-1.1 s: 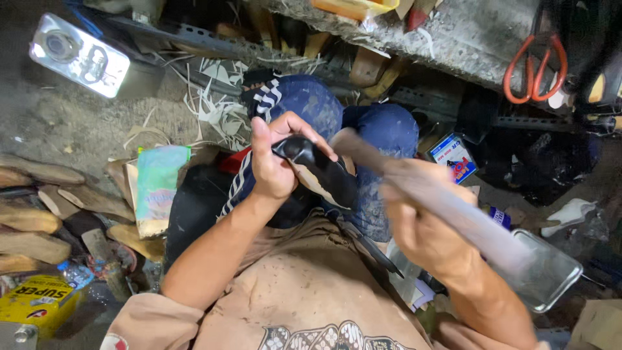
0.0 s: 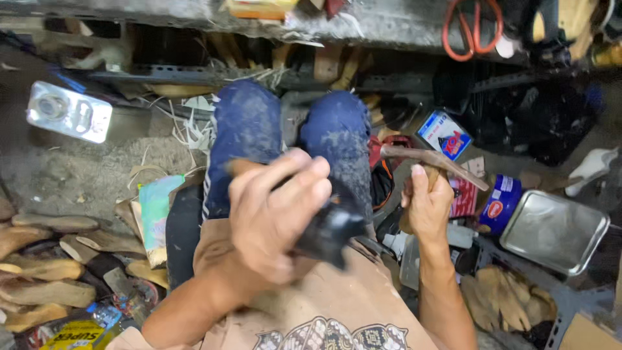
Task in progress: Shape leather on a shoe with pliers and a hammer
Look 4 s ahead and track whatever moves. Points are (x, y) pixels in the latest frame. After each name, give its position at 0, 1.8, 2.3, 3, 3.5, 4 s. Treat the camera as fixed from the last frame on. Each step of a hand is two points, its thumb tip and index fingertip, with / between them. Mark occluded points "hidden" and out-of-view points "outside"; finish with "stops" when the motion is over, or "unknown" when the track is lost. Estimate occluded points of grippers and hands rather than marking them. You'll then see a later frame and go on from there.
black leather shoe on wooden last: (316, 219) (285, 136) (285, 145) (275, 130) (285, 135) (309, 169)
cobbler's hammer with wooden handle: (428, 173) (422, 41) (450, 37) stops
metal pincer pliers: hidden hidden hidden (369, 196) (372, 197) (380, 208)
left hand: (339, 255)/(330, 187) outside (257, 116)/(308, 114) (239, 98)/(281, 91) (249, 108)/(293, 95) (276, 167)/(317, 181)
right hand: (420, 170)/(408, 195) (415, 44)/(428, 11) unknown

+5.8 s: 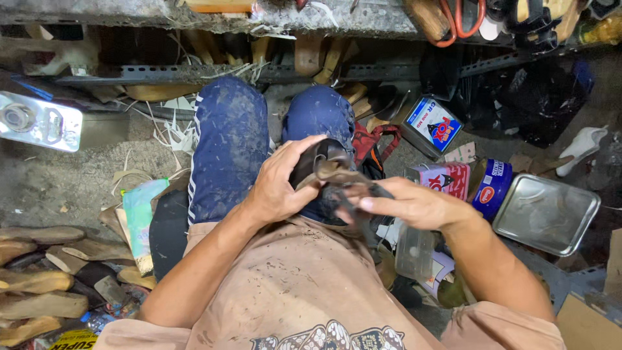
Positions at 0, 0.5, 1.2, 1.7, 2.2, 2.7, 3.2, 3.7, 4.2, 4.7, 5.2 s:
black leather shoe on wooden last: (316, 167) (311, 173) (318, 178) (300, 165) (313, 173) (303, 160) (291, 146) (303, 163) (302, 161) (312, 129) (289, 160)
metal pincer pliers: (348, 194) (369, 200) (380, 217) (352, 190) (369, 208) (342, 189) (332, 176) (335, 195) (336, 194) (360, 188) (336, 151)
left hand: (318, 180)/(321, 136) (324, 183)/(328, 147) (330, 194)/(331, 152) (317, 177)/(311, 132) (327, 187)/(347, 169) (313, 172)/(316, 132) (308, 161)/(305, 115) (305, 177)/(312, 136) (313, 166)/(313, 140) (323, 131)/(317, 123) (313, 150)/(316, 124)
right hand: (360, 204)/(344, 215) (373, 224)/(366, 223) (387, 234)/(369, 250) (351, 210)/(344, 195) (377, 235)/(362, 221) (344, 211)/(340, 199) (334, 197)/(331, 180) (334, 204)/(332, 199) (336, 201)/(334, 201) (361, 211)/(354, 189) (347, 178)/(340, 144)

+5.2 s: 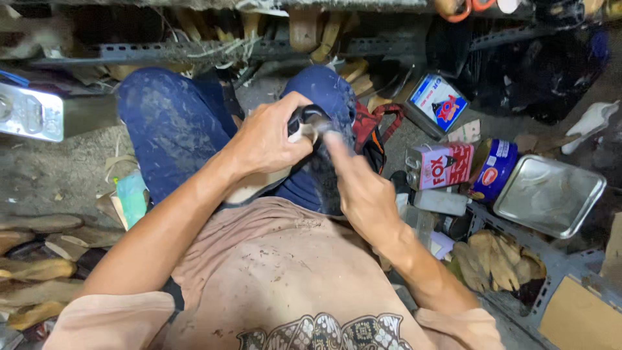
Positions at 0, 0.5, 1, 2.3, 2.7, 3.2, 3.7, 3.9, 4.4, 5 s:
black leather shoe on wooden last: (282, 151) (284, 145) (245, 165) (256, 142) (254, 143) (260, 139) (261, 151) (259, 153) (248, 123) (250, 140)
metal pincer pliers: (332, 144) (375, 166) (364, 177) (364, 178) (358, 183) (291, 281) (291, 281) (291, 281) (291, 281) (308, 256)
left hand: (307, 141)/(311, 110) (285, 163)/(283, 110) (203, 158)/(280, 133) (210, 123)/(258, 113) (227, 124)/(260, 116) (240, 126)/(251, 116) (231, 139)/(226, 117) (230, 138)/(223, 117) (212, 104)/(261, 101) (210, 112)/(270, 116)
right hand: (344, 171)/(337, 137) (363, 176)/(367, 153) (360, 169)/(355, 155) (367, 169)/(363, 154) (358, 180)/(357, 163) (301, 236)/(308, 187) (315, 227)/(315, 195) (318, 222)/(315, 192) (360, 197)/(359, 168) (339, 223)/(347, 222)

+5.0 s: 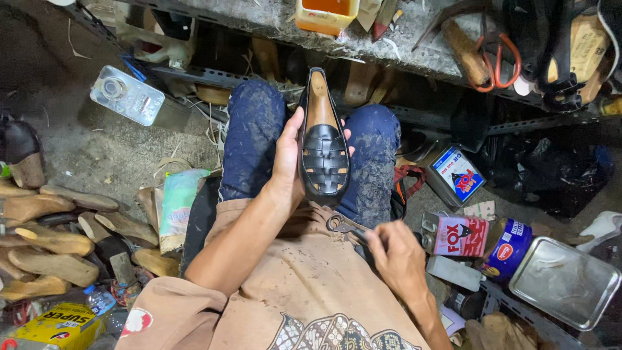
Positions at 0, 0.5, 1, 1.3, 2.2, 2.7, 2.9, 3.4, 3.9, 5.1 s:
black leather shoe on wooden last: (322, 138) (332, 142) (345, 148) (330, 152) (335, 151) (349, 142) (349, 144) (339, 155) (333, 162) (326, 149)
metal pincer pliers: (355, 230) (397, 222) (413, 168) (410, 151) (420, 158) (434, 156) (429, 142) (420, 161) (409, 169) (392, 152)
left hand: (301, 109)/(341, 124) (331, 146)/(305, 104) (356, 167)/(365, 124) (358, 158)/(361, 131) (376, 170)/(368, 134) (365, 140)/(368, 113) (365, 141)/(372, 121) (362, 166)/(373, 140) (365, 170)/(375, 145) (360, 151)/(363, 133)
right hand: (369, 237)/(375, 239) (391, 231)/(373, 220) (413, 209)/(410, 177) (425, 184)/(414, 161) (403, 206)/(394, 183) (401, 195)/(397, 210) (398, 178)/(375, 193) (401, 206)/(392, 203) (408, 216)/(398, 190) (415, 194)/(407, 171)

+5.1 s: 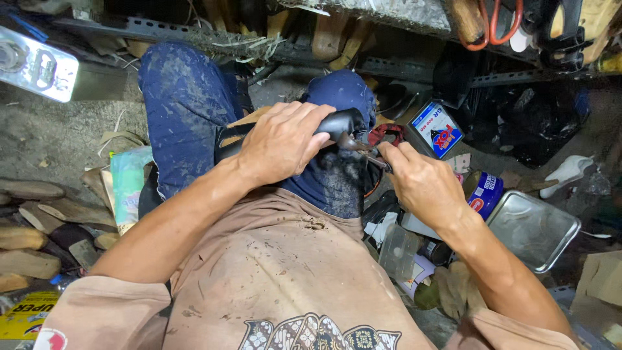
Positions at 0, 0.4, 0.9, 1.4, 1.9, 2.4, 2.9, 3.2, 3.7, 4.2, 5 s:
black leather shoe on wooden last: (287, 134) (286, 145) (289, 143) (298, 148) (314, 143) (312, 146) (303, 153) (294, 152) (302, 151) stops
metal pincer pliers: (363, 151) (357, 168) (369, 158) (362, 172) (370, 187) (374, 163) (376, 171) (360, 181) (371, 169) stops
left hand: (328, 137)/(331, 111) (333, 150)/(334, 123) (337, 144)/(339, 119) (347, 146)/(345, 124) (333, 142)/(341, 118) (334, 149)/(345, 124) (344, 154)/(349, 128) (340, 154)/(344, 132) stops
right hand: (392, 174)/(384, 150) (378, 193)/(379, 177) (392, 177)/(386, 159) (382, 194)/(378, 172) (377, 197)/(369, 193) (383, 172)/(363, 171) (411, 179)/(402, 166) (391, 200)/(380, 181) (383, 183)/(376, 175) (396, 188)/(388, 169) (384, 182)/(375, 171)

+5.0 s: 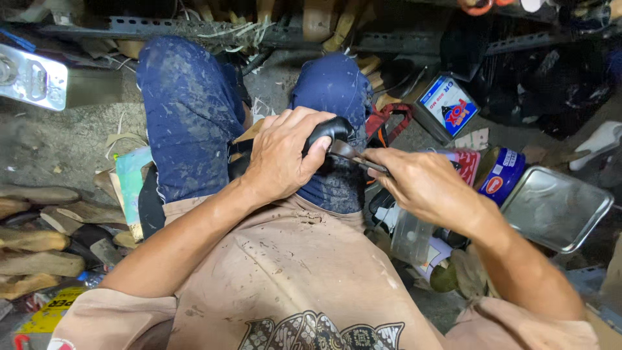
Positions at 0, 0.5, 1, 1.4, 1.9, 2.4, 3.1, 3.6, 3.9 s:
black leather shoe on wooden last: (290, 146) (289, 145) (293, 145) (293, 141) (294, 144) (291, 150) (278, 154) (270, 156) (272, 155)
cobbler's hammer with wooden handle: hidden hidden hidden hidden hidden outside (424, 110) (388, 145) (387, 148)
metal pincer pliers: (360, 159) (355, 167) (356, 158) (354, 163) (356, 164) (339, 221) (338, 209) stops
left hand: (327, 142)/(334, 118) (328, 142)/(335, 119) (325, 139)/(330, 117) (325, 137)/(331, 116) (330, 147)/(333, 121) (339, 148)/(338, 124) (335, 138)/(311, 87) (331, 142)/(305, 84) (336, 143)/(308, 81)
right hand: (378, 174)/(369, 163) (374, 187)/(369, 165) (368, 170)/(362, 162) (363, 177)/(359, 164) (368, 177)/(364, 173) (339, 223)/(345, 209) (406, 121)/(409, 123) (381, 151)/(378, 153) (370, 130)/(355, 104)

